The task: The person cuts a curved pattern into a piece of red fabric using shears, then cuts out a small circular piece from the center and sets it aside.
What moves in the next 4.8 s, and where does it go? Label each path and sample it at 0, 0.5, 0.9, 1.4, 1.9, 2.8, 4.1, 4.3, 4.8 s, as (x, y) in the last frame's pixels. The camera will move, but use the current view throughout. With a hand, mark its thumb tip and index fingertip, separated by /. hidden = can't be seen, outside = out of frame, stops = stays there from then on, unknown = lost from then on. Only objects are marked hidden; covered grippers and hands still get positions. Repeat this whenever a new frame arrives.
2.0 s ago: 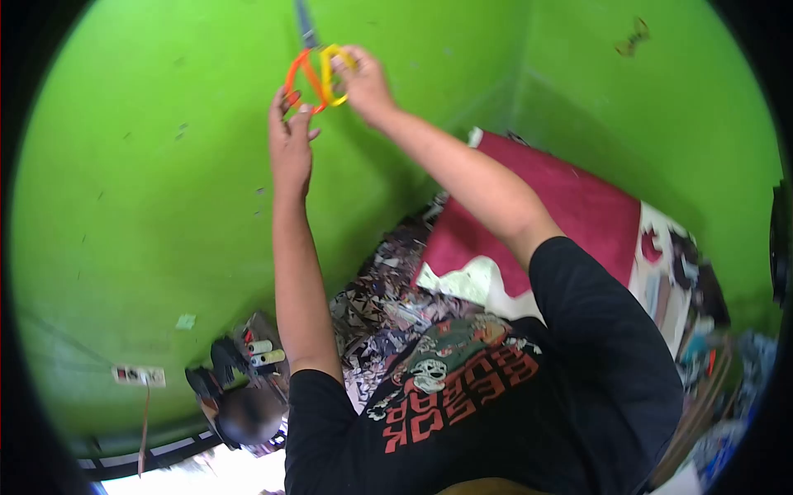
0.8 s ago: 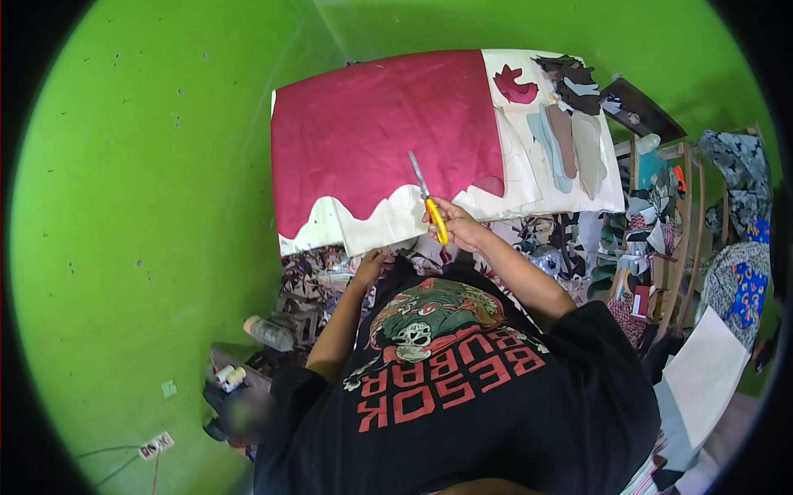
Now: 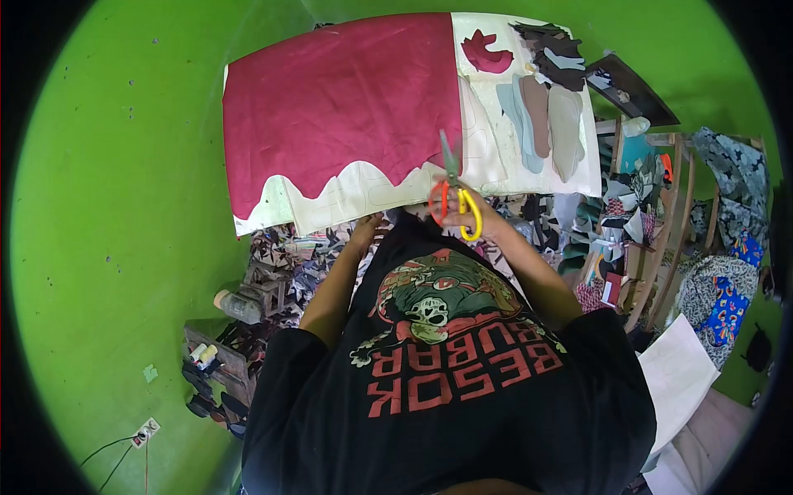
scissors with yellow and orange handles: (454, 188) (467, 170) (474, 185) (513, 158) (494, 171) (529, 166) (522, 164) (516, 162) (481, 154)
left hand: (381, 216)/(385, 215) (377, 202)/(388, 216) (374, 202)/(388, 215) (383, 202)/(382, 206) (381, 213)/(372, 221) (449, 147)/(450, 152) (415, 140)/(421, 147) (420, 145)/(426, 152) (387, 184)/(397, 185)
right hand: (443, 216)/(436, 184) (447, 197)/(445, 170) (461, 209)/(457, 189) (502, 169)/(517, 153) (494, 182)/(500, 165) (522, 170)/(529, 161) (519, 168)/(515, 165) (508, 170)/(507, 164) (471, 161)/(474, 153)

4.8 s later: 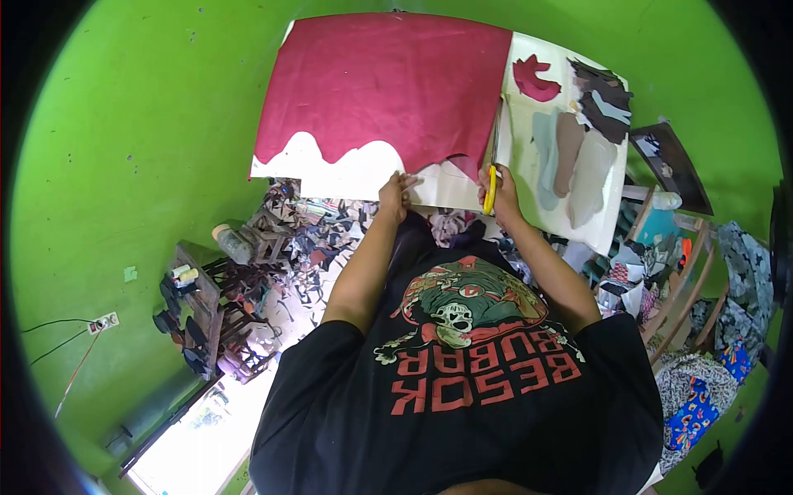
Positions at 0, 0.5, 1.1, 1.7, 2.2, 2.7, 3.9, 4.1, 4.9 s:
scissors with yellow and orange handles: (492, 170) (414, 170) (386, 164) (408, 181) (417, 183) (426, 191) (396, 169) (385, 160) (403, 150)
large red fabric sheet: (387, 84) (387, 84) (373, 83) (370, 82) (370, 82) (371, 83) (361, 97) (358, 96) (352, 94)
left hand: (397, 171)/(407, 176) (264, 159)/(256, 170) (268, 149)/(260, 157) (327, 145)/(310, 147) (332, 142)/(315, 149) (329, 147)/(317, 147) (365, 170)/(374, 183) (361, 172)/(368, 189) (292, 193)/(296, 187)
right hand: (479, 172)/(487, 168) (405, 175)/(410, 171) (375, 163)/(382, 164) (399, 179)/(402, 179) (409, 180)/(409, 187) (420, 189)/(418, 190) (380, 176)/(398, 168) (371, 168)/(395, 156) (387, 144)/(406, 153)

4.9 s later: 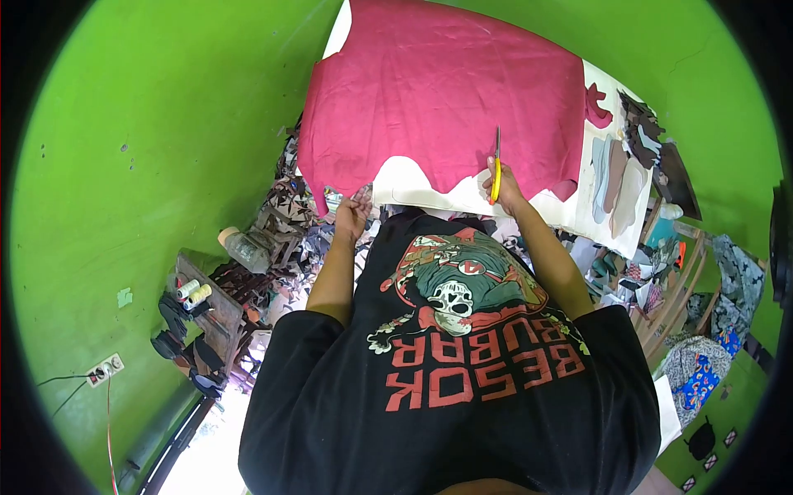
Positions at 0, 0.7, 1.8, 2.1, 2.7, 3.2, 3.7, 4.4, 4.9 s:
scissors with yellow and orange handles: (497, 163) (493, 215) (493, 221) (483, 225) (467, 219) (466, 227) (465, 228) (470, 218) (483, 207)
large red fabric sheet: (442, 94) (455, 99) (471, 104) (464, 101) (458, 102) (455, 104) (460, 102) (466, 105) (475, 108)
left hand: (354, 197)/(356, 189) (446, 186)/(430, 185) (450, 181)/(449, 181) (458, 182)/(454, 183) (453, 190)/(448, 184) (454, 190)/(451, 182) (455, 183)/(447, 183) (457, 168)/(450, 166) (461, 174)/(459, 174)
right hand: (488, 157)/(491, 165) (492, 218)/(481, 215) (486, 230)/(485, 231) (475, 228)/(476, 231) (458, 222)/(459, 224) (458, 238)/(461, 230) (454, 239)/(460, 232) (460, 220)/(462, 219) (475, 208)/(472, 209)

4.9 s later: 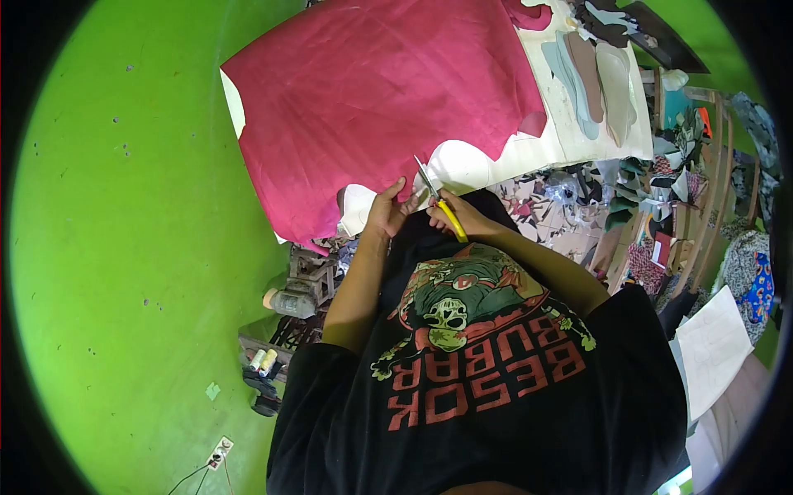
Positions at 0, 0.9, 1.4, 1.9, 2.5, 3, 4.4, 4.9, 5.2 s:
scissors with yellow and orange handles: (440, 200) (423, 202) (416, 204) (417, 201) (418, 202) (417, 202) (421, 196) stops
large red fabric sheet: (382, 101) (362, 98) (361, 100) stops
left hand: (402, 178)/(403, 176) (412, 179)/(413, 187) (410, 179)/(410, 186) (411, 181)/(410, 191) (411, 181)/(409, 191) (412, 182)/(412, 184) stops
right hand: (430, 209)/(432, 206) (409, 202)/(414, 203) (398, 205)/(412, 205) (405, 202)/(412, 203) (405, 204)/(414, 204) (403, 205)/(413, 205) (408, 202)/(418, 203) (411, 195)/(420, 191) (410, 194)/(420, 194)

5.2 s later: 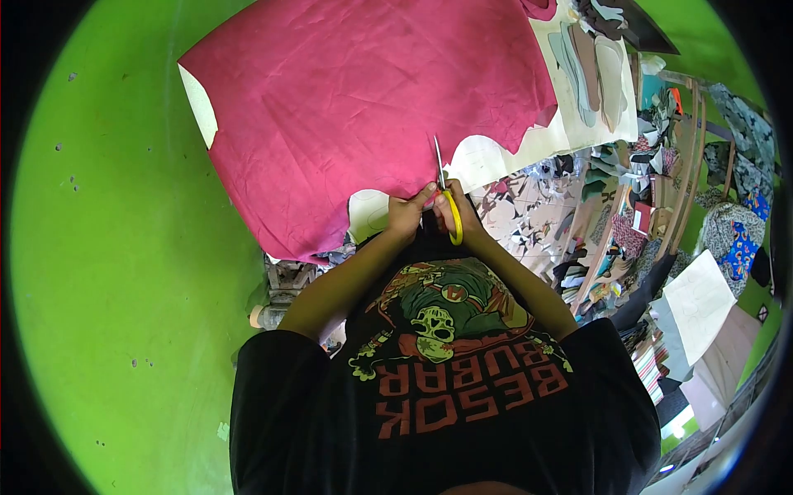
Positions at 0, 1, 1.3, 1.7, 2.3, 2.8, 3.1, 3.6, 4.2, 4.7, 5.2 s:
scissors with yellow and orange handles: (445, 191) (447, 185) (446, 181) (446, 181) (446, 177) (446, 175) (446, 172) (446, 170) (444, 169) (443, 167) (450, 175)
right hand: (434, 195)/(440, 193) (435, 193)/(445, 187) (435, 189)/(442, 183) (437, 188)/(444, 182) (436, 184)/(444, 176) (438, 184)/(445, 175) (438, 179)/(446, 173) (439, 178)/(445, 172) (437, 177)/(442, 172) (437, 177)/(441, 171) (453, 176)/(447, 177)

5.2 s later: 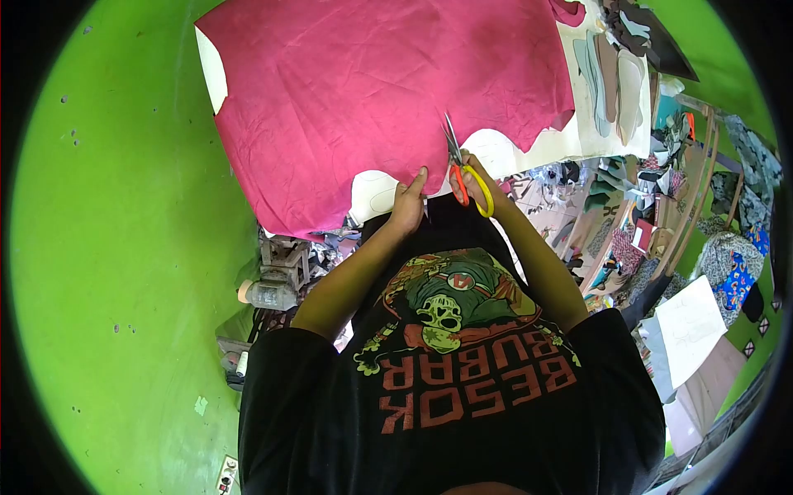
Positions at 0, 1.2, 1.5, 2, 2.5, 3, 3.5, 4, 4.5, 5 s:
scissors with yellow and orange handles: (461, 165) (478, 188) (496, 162) (494, 128) (474, 116) (469, 115) stops
large red fabric sheet: (382, 83) (378, 82) (378, 80) (382, 68) (387, 63) (384, 68) (383, 75) (385, 77) (384, 82) (384, 87)
left hand: (426, 172)/(432, 166) (427, 174)/(424, 165) (424, 173)/(425, 168) (423, 172)/(428, 166) (420, 168)/(424, 161) (439, 143)/(442, 142) (445, 146)/(446, 145) stops
right hand: (465, 166)/(457, 167) (469, 195)/(474, 195) (488, 178)/(497, 170) (494, 139)/(507, 135) (482, 135)/(483, 119) (478, 130)/(479, 119) (479, 124)/(476, 115) (485, 121)/(478, 112) stops

